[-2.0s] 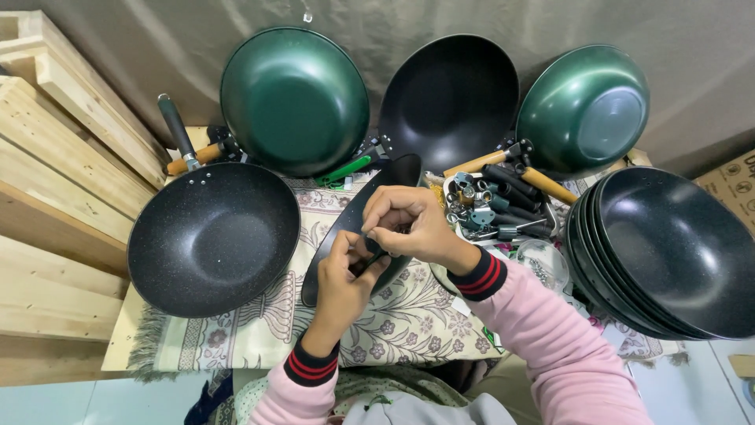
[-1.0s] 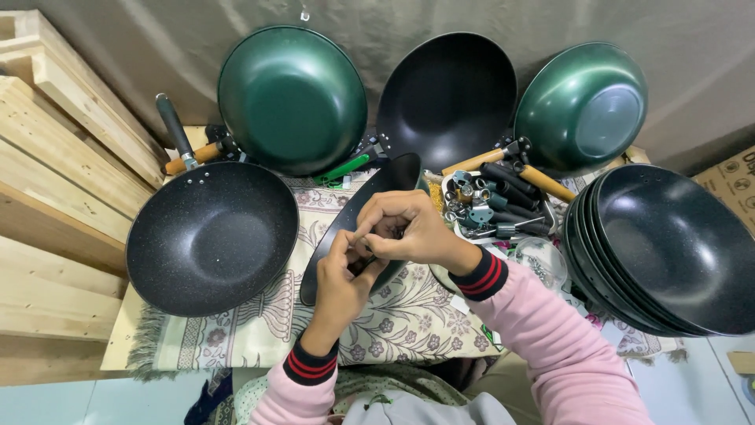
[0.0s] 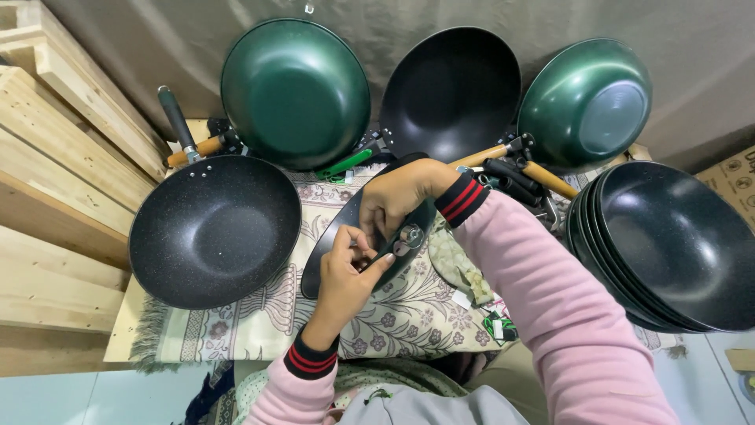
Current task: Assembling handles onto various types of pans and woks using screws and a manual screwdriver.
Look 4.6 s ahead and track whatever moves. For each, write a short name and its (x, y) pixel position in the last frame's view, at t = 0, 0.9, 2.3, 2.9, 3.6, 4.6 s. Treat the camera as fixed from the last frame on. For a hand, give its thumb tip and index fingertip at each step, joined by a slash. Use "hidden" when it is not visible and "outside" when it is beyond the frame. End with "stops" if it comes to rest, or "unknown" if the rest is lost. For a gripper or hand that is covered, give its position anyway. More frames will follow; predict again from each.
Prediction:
small metal fastener: hidden hidden hidden (514, 235) (407, 239) (400, 236)
left hand: (390, 257)/(364, 250) (385, 255)/(375, 244) (392, 255)/(381, 230) stops
right hand: (385, 246)/(371, 247) (405, 185)/(380, 167) (523, 257)/(527, 260) (517, 235)/(526, 233) (405, 244)/(406, 234) (408, 244)/(405, 238)

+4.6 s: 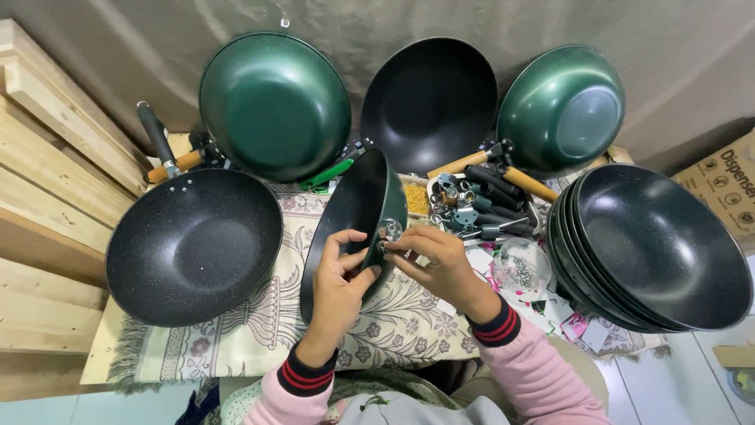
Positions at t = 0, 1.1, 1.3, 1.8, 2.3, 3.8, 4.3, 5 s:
left hand: (379, 270)/(368, 239) (374, 267)/(365, 241) (373, 267)/(363, 240) (374, 268)/(363, 242) (376, 269)/(366, 242) (374, 275)/(354, 247) (372, 273)/(357, 249) (396, 269)/(388, 244)
right hand: (391, 252)/(387, 246) (388, 252)/(388, 241) (382, 257)/(385, 251) (379, 258)/(379, 245) (386, 248)/(380, 246) (384, 249)/(379, 247) (382, 251)/(382, 244) (411, 240)/(406, 243)

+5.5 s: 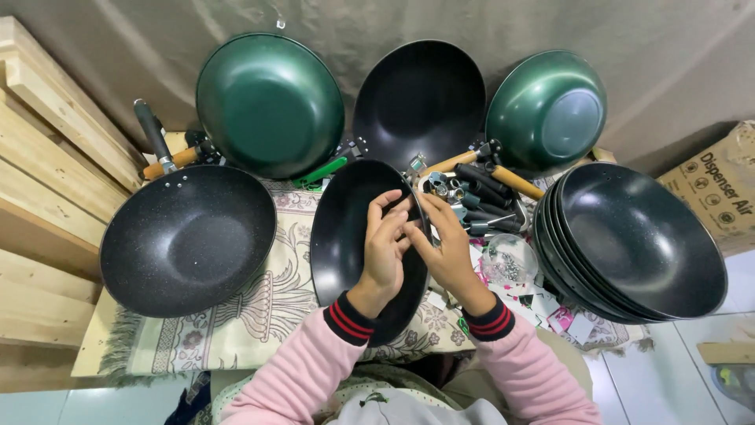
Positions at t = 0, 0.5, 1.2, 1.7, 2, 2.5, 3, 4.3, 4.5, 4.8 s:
red and white handled screwdriver: (459, 264) (459, 264) (459, 264) (459, 264) (455, 255) (458, 259) (472, 228) (377, 238) stops
left hand: (402, 213)/(398, 193) (349, 192)/(339, 165) (312, 209)/(306, 204) (412, 231)/(418, 222) (456, 271)/(446, 248) (441, 312)/(435, 272) (340, 244)/(337, 223) (382, 247)/(377, 239) (389, 254)/(376, 242) (391, 266)/(374, 243)
right hand: (409, 225)/(416, 193) (446, 222)/(426, 188) (433, 229)/(427, 212) (449, 222)/(449, 220) (464, 261)/(469, 261) (458, 274)/(470, 267) (473, 243)/(482, 242) (375, 250)/(376, 253) stops

